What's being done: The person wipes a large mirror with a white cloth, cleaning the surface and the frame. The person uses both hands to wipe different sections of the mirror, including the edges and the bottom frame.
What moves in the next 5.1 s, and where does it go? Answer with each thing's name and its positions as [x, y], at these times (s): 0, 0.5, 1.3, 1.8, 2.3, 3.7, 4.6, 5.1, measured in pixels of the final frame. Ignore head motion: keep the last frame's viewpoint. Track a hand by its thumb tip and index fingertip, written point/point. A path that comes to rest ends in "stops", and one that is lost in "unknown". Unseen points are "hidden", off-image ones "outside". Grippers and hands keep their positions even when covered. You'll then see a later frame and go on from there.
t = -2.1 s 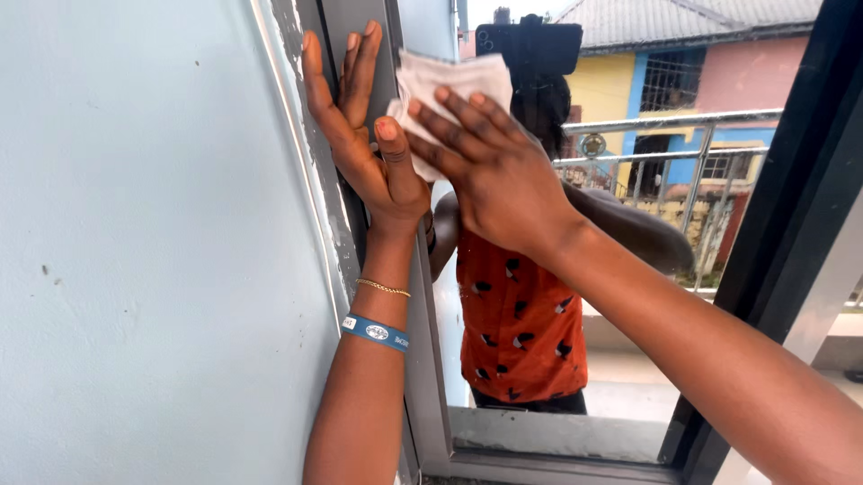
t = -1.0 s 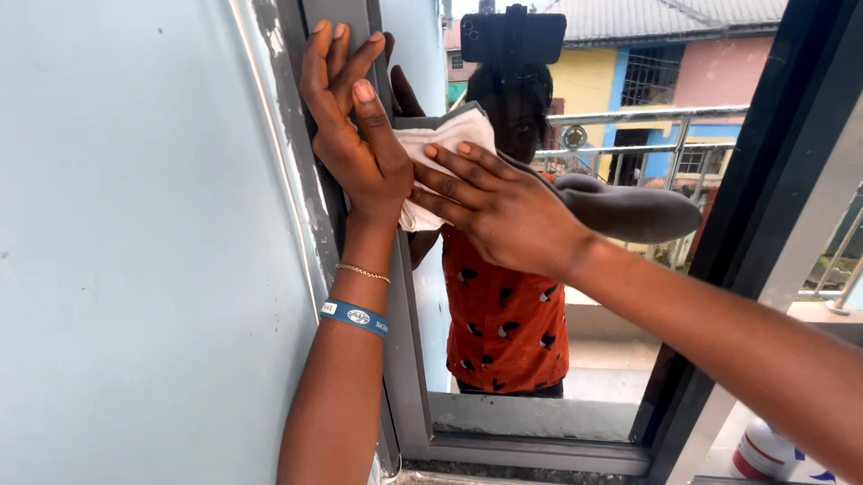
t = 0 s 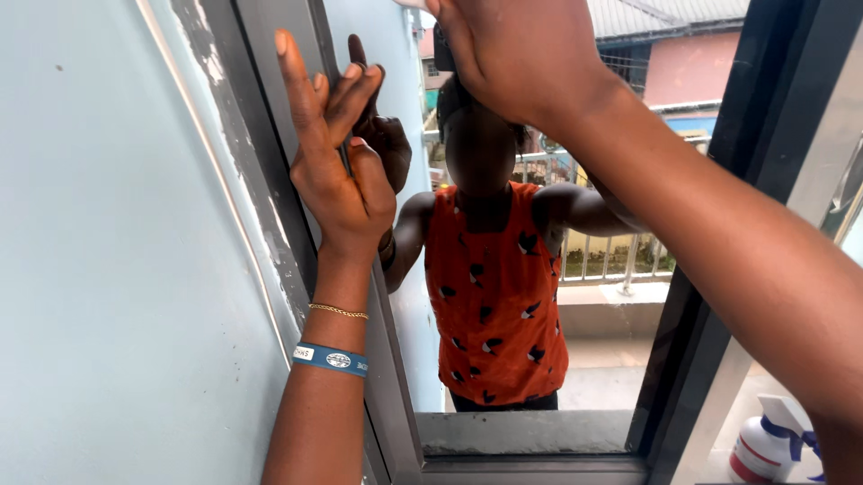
white cloth: [415, 4] [448, 29] [490, 74] [469, 131] [451, 179] [445, 93] outside outside
left hand: [351, 147]/[299, 66] [368, 148]/[313, 67] [355, 136]/[329, 78] [341, 121]/[330, 89] [350, 129]/[347, 114] [365, 157]/[350, 85] [382, 160]/[359, 87] [386, 160]/[358, 88]
right hand: [446, 3]/outside [498, 57]/[465, 6] [495, 106]/[494, 82] unknown

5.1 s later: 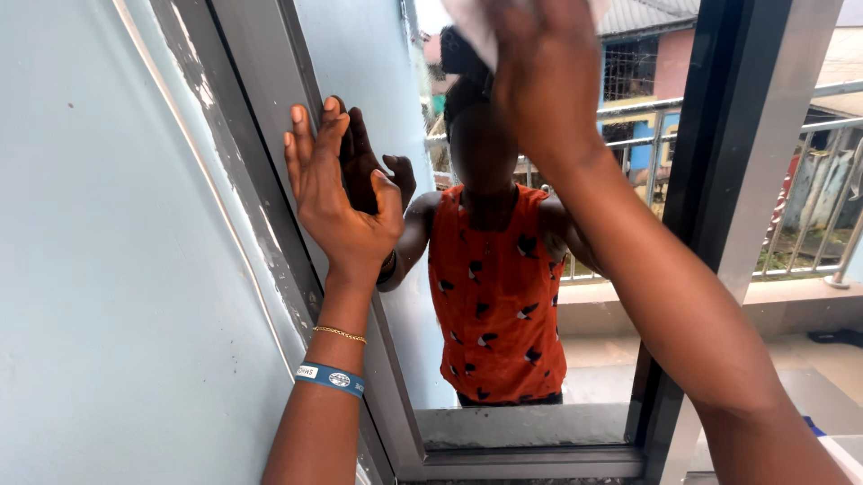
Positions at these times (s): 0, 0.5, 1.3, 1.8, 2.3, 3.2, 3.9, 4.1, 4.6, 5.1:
white cloth: [479, 20] [424, 38] [399, 111] [459, 81] [449, 90] [432, 106] [497, 79] [432, 88] [439, 90] [486, 73]
left hand: [370, 177]/[342, 118] [371, 180]/[342, 119] [367, 176]/[361, 131] [367, 173]/[368, 135] [369, 178]/[371, 139] [365, 179]/[369, 143] [357, 190]/[364, 179] [361, 191]/[366, 190] [377, 196]/[369, 203] [352, 167]/[354, 220]
right hand: [511, 31]/outside [470, 71]/[417, 39] [464, 130]/[404, 113] [511, 95]/[479, 78] unknown

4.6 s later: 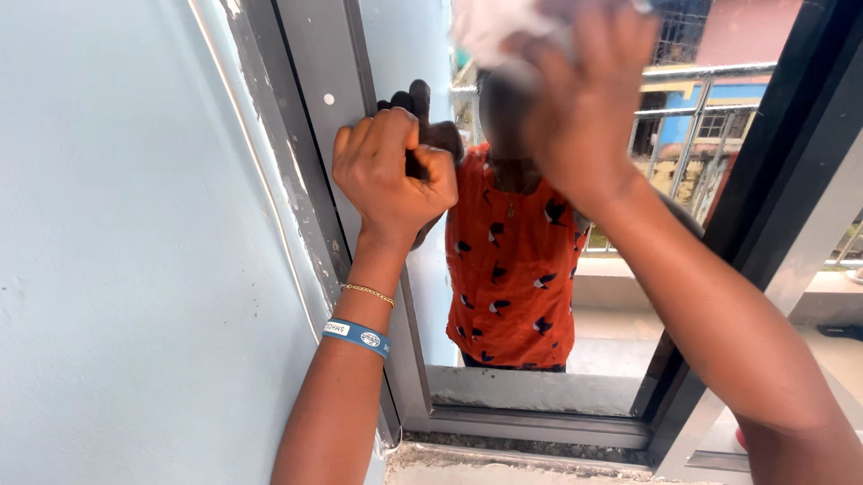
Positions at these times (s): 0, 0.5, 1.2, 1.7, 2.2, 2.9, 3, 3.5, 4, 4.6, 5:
white cloth: [502, 24] [556, 9] [524, 10] [514, 18] [514, 12] [515, 4] [458, 63] outside outside outside [481, 15]
left hand: [416, 145]/[409, 153] [391, 110]/[389, 171] [405, 140]/[397, 174] [408, 143]/[399, 174] [407, 136]/[394, 172] [407, 134]/[394, 169] [408, 135]/[395, 170] [406, 137]/[393, 171] [404, 147]/[388, 173] [408, 148]/[393, 175] [413, 149]/[395, 174]
right hand: [562, 79]/[520, 48] [615, 30]/outside [589, 44]/[548, 8] [580, 37]/[544, 15] unknown

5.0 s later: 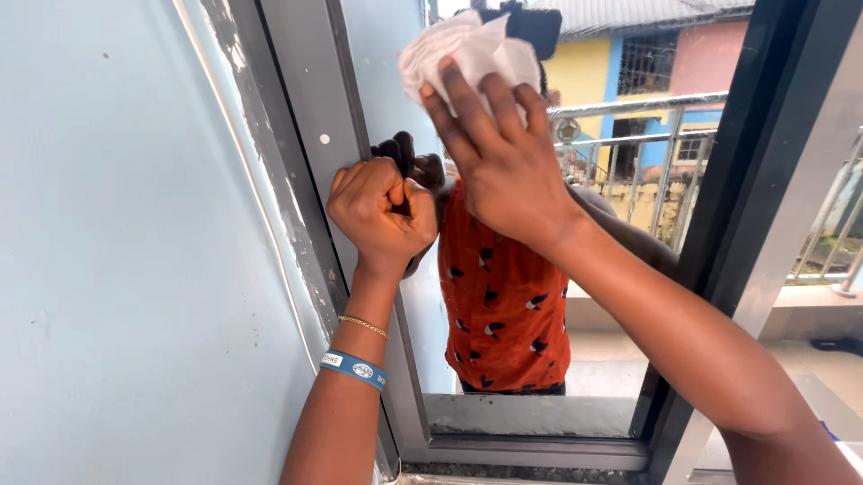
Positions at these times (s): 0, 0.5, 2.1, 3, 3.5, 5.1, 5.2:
white cloth: [465, 61] hidden hidden hidden [621, 278] hidden hidden
left hand: [406, 183]/[390, 206] [400, 196]/[388, 207] [583, 202]/[570, 196] [601, 203]/[583, 181] [619, 294]/[607, 245] [612, 297]/[583, 224] [600, 296]/[581, 227]
right hand: [485, 141]/[449, 79] [495, 56]/outside unknown

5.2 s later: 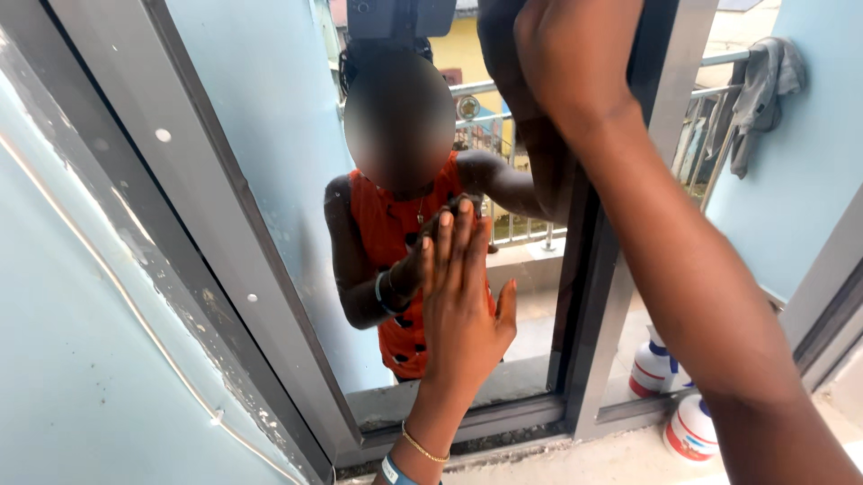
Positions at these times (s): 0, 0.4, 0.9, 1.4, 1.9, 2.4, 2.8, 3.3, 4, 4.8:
white cloth: hidden [478, 149] [454, 8] [421, 177] [534, 36] [578, 38] [620, 39] [494, 160] [518, 46] [414, 132]
left hand: [511, 282]/[484, 218] [501, 293]/[492, 230] [491, 293]/[495, 230] [499, 306]/[511, 289] [508, 306]/[516, 292] [540, 305]/[544, 281] [539, 320]/[540, 298] [526, 338]/[518, 278] [526, 339]/[517, 289] [471, 272]/[446, 201]

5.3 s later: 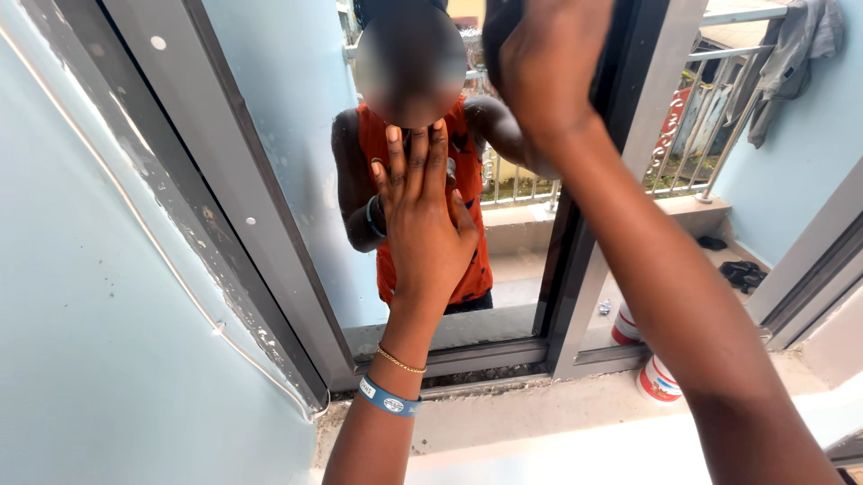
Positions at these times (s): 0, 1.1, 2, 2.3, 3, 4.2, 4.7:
white cloth: hidden [375, 186] [291, 83] [261, 153] hidden [316, 349] [344, 147]
left hand: [449, 193]/[437, 121] [310, 239]/[269, 198] [322, 246]/[289, 214] [328, 250]/[293, 218] [327, 249]/[294, 217] [246, 204]/[222, 116] [251, 206]/[234, 141]

